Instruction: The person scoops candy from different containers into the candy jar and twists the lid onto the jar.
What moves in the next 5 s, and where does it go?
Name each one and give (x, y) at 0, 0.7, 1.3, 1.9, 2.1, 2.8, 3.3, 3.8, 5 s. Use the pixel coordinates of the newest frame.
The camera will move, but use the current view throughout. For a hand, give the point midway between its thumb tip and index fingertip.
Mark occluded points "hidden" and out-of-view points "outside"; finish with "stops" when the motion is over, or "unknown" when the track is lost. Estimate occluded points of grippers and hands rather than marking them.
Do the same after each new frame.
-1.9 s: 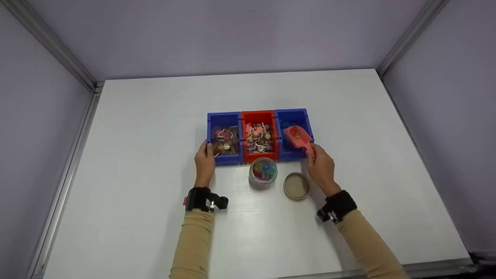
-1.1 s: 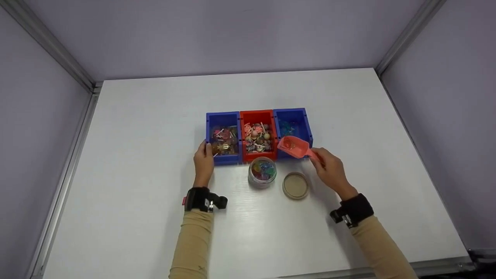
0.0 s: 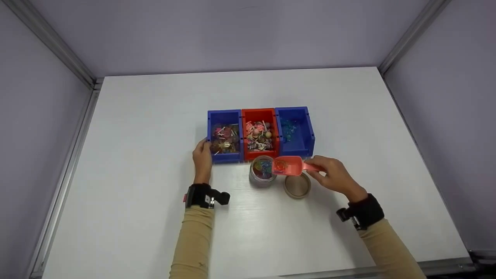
pink plastic scoop: (291, 166) (288, 165) (288, 162) (294, 160) (296, 156) (303, 142) (299, 143) (298, 143) (293, 140)
right hand: (305, 167) (302, 163) (301, 161) (308, 160) (310, 156) (312, 144) (310, 144) (306, 144) (294, 147)

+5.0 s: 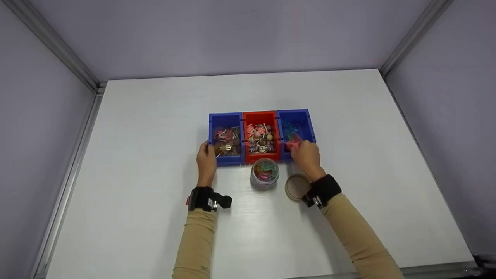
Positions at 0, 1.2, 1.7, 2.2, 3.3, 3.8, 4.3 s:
pink plastic scoop: (295, 143) (295, 136) (295, 135) (296, 135) (300, 140) (304, 147) (291, 166)
left hand: (212, 142) (212, 143) (229, 157) (261, 170) stops
right hand: (296, 149) (298, 143) (299, 142) (300, 143) (309, 149) (317, 154) (306, 169)

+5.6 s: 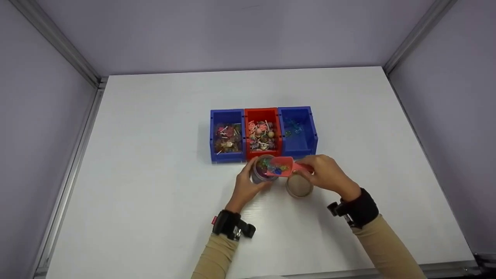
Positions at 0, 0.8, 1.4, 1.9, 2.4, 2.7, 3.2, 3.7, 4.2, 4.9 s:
pink plastic scoop: (283, 167) (286, 164) (279, 165) (284, 165) (302, 151) (304, 146) (303, 142) (301, 140) (301, 136) (300, 133)
right hand: (296, 168) (299, 166) (293, 167) (296, 168) (311, 155) (313, 150) (310, 147) (307, 144) (303, 142) (299, 141)

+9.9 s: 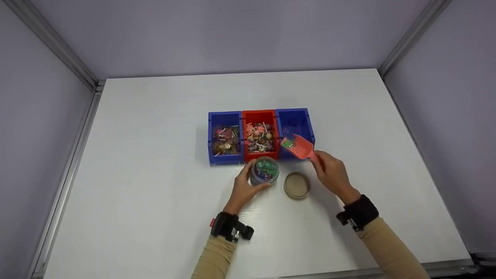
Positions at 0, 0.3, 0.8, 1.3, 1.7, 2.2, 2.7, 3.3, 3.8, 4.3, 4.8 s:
pink plastic scoop: (301, 148) (296, 156) (289, 167) (287, 169) (285, 168) (289, 167) (287, 165) (296, 155) (299, 146) stops
right hand: (311, 156) (310, 163) (303, 171) (300, 170) (295, 167) (300, 168) (301, 167) (309, 157) (310, 150) (308, 147) (306, 147)

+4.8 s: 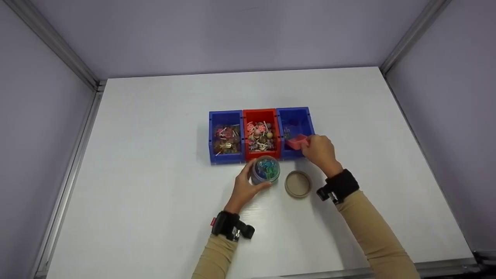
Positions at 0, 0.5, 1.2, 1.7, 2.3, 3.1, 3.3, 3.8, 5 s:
pink plastic scoop: (298, 143) (297, 140) (295, 134) (297, 132) (298, 130) (299, 134) (300, 135) (302, 137) (296, 150)
right hand: (306, 146) (302, 146) (299, 143) (299, 142) (298, 141) (302, 145) (304, 147) (308, 147) (309, 157)

